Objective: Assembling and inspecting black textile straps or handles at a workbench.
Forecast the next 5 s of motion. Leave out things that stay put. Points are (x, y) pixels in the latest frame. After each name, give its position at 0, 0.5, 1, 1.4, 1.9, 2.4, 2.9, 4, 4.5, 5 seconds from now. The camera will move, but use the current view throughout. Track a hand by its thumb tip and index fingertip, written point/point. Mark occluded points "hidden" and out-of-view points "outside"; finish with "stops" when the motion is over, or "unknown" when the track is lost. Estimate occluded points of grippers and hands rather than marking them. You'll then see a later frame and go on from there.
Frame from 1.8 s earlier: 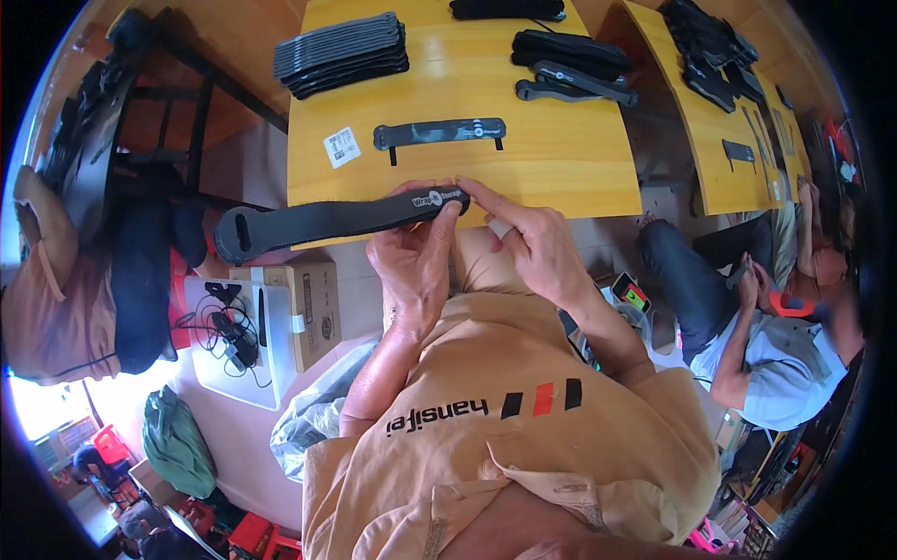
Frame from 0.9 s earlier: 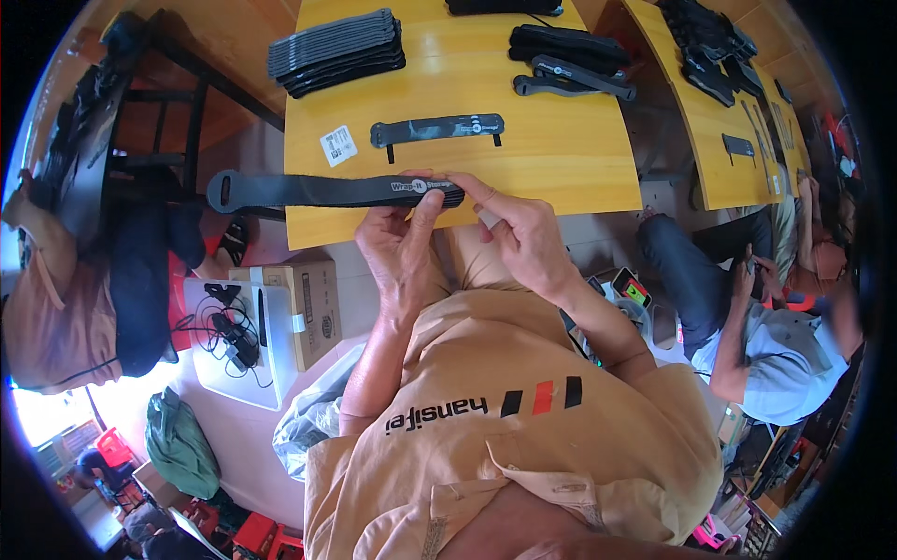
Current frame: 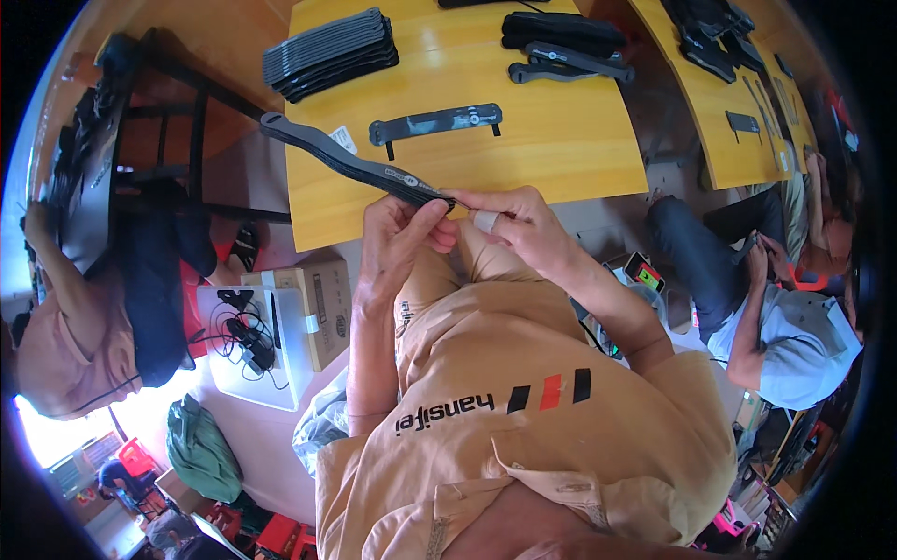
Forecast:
bundle of black straps: (357, 167) (347, 174) (368, 184) (403, 181) (432, 208) (453, 213) (453, 287) (324, 180) stops
single black strap with logo: hidden hidden hidden hidden hidden hidden (536, 226) (610, 119) (530, 217) (476, 203)
small orange-handled screwdriver: hidden hidden hidden hidden (522, 263) (512, 276) (611, 232) hidden (595, 208) (575, 186)
left hand: (438, 201)/(445, 206) (438, 201)/(441, 207) (443, 235)/(451, 238) (453, 251)/(460, 262) (470, 277)/(478, 287) (465, 262)/(474, 279) (393, 334)/(398, 340) (332, 233)/(347, 258) (505, 205)/(511, 195) (474, 208)/(471, 206)
right hand: (485, 222)/(449, 199) (483, 219)/(446, 184) (487, 206)/(479, 196) (478, 264)/(483, 250) (501, 246)/(516, 266) (483, 263)/(495, 277) (626, 161)/(603, 171) (660, 147)/(663, 132) (565, 218)/(547, 207) (537, 193)/(533, 188)

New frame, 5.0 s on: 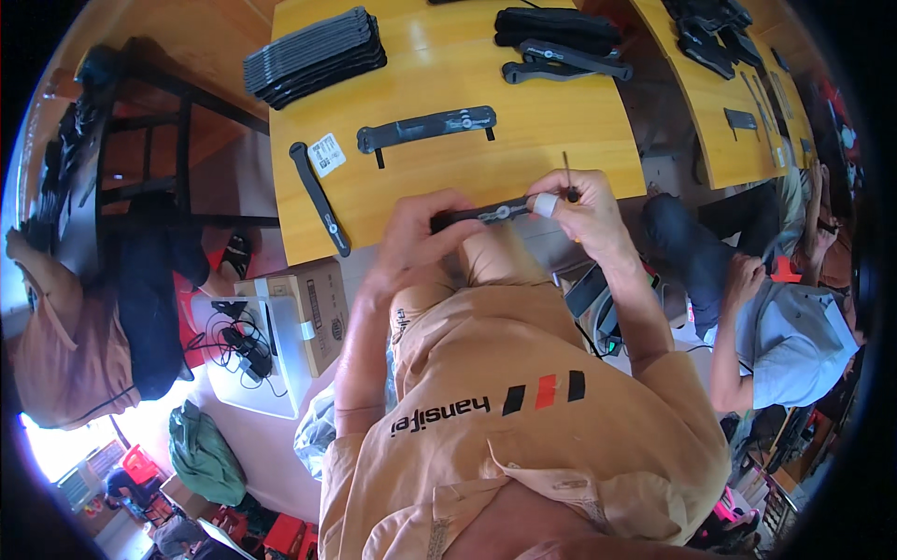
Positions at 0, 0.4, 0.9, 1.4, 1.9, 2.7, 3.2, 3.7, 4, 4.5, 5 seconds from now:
single black strap with logo: (469, 216) (439, 187) (432, 152) (432, 142) stops
small orange-handled screwdriver: (572, 196) (558, 166) (538, 142) (525, 125) (521, 126) stops
left hand: (468, 221)/(465, 219) (385, 194)/(383, 193) (364, 161)/(370, 154) (366, 155)/(366, 151) (363, 155)/(361, 149) unknown
right hand: (533, 204)/(528, 198) (524, 168)/(523, 168) (513, 141)/(508, 139) (501, 129)/(499, 128) stops

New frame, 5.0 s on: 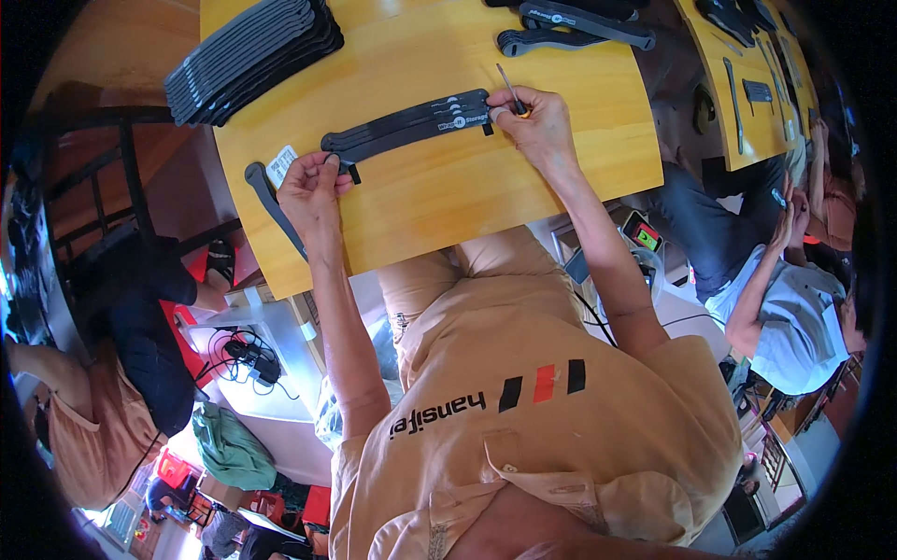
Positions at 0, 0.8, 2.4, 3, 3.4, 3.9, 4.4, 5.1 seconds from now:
bundle of black straps: (280, 217) (280, 217) (280, 217) (280, 217) (280, 217) (295, 215) (286, 239) (323, 262)
single black strap with logo: (412, 133) (412, 132) (414, 138) (405, 140) (409, 136) (407, 152) stops
small orange-handled screwdriver: (517, 104) (513, 105) (533, 101) hidden hidden hidden (525, 128) (463, 298)
left hand: (333, 156)/(329, 155) (332, 155)/(327, 157) (479, 159)/(444, 103) (418, 161)/(379, 113) (419, 169)/(387, 121) (300, 236)/(272, 236) (312, 254)/(311, 249) (359, 284)/(376, 255)
right hand: (498, 113)/(493, 104) (494, 110)/(492, 102) (534, 111)/(539, 103) (489, 129)/(484, 98) (504, 135)/(507, 104) (536, 137)/(534, 112) (530, 143)/(523, 121) (435, 311)/(410, 289)

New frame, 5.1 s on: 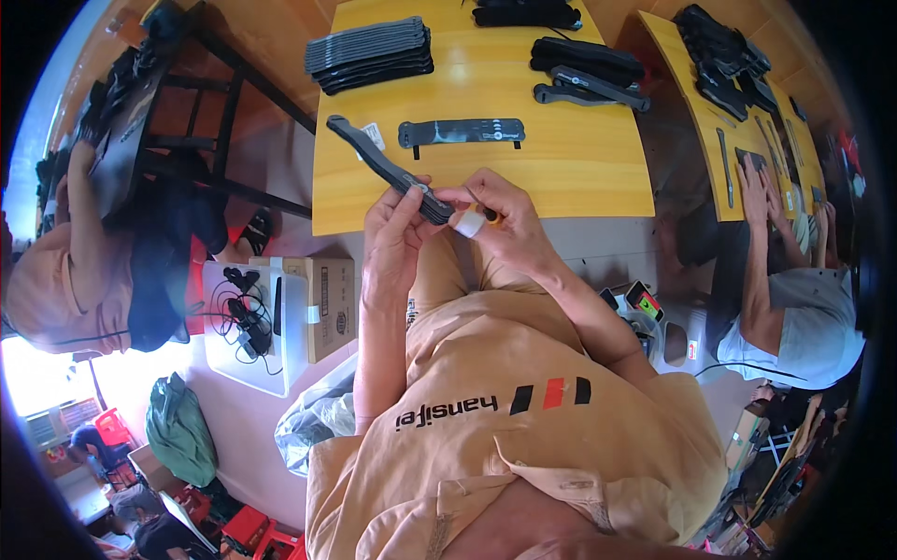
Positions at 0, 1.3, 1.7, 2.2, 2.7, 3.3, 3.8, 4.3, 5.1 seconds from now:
bundle of black straps: (388, 171) (371, 170) (370, 168) (348, 181) (358, 180) (367, 179) (359, 190) (363, 179) (348, 174)
left hand: (410, 187)/(427, 180) (411, 188)/(414, 176) (417, 189)/(420, 176) (438, 193)/(416, 178) (426, 191)/(414, 179) (429, 193)/(424, 182) (438, 199)/(440, 195) (443, 206)/(450, 224) (433, 200)/(436, 226)
right hand: (460, 222)/(448, 193) (494, 224)/(456, 183) (492, 228)/(457, 189) (507, 228)/(464, 192) (494, 221)/(457, 191) (489, 222)/(453, 191) (491, 230)/(454, 195) (487, 223)/(457, 198) (481, 225)/(445, 190)

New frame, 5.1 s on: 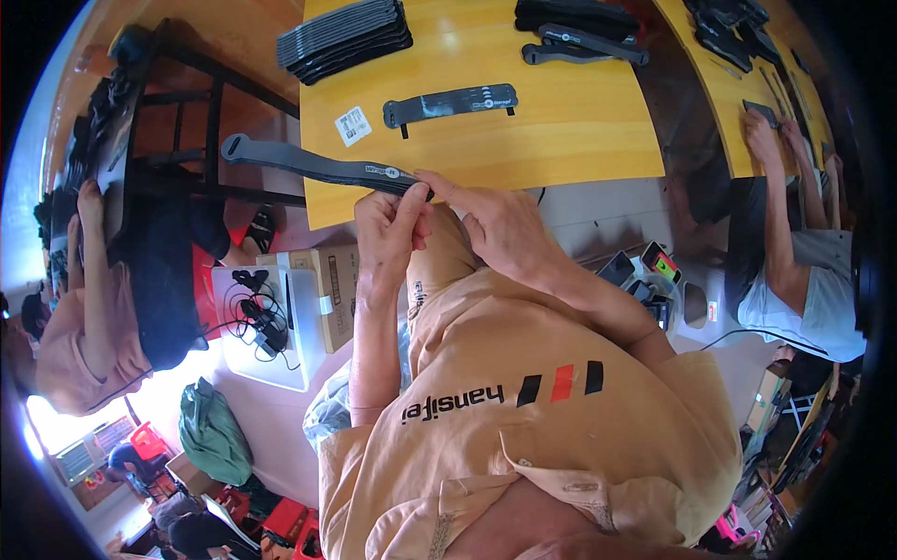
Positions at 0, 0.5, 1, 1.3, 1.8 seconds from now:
bundle of black straps: (328, 169) (343, 155) (323, 166) (313, 185) (310, 174)
left hand: (421, 185)/(428, 211) (414, 180)/(422, 210) (419, 182)/(427, 209) (424, 183)/(428, 203) (404, 177)/(417, 205)
right hand: (477, 204)/(433, 172) (453, 212)/(422, 187) (476, 202)/(430, 170) (468, 198)/(429, 166) (443, 199)/(419, 159)

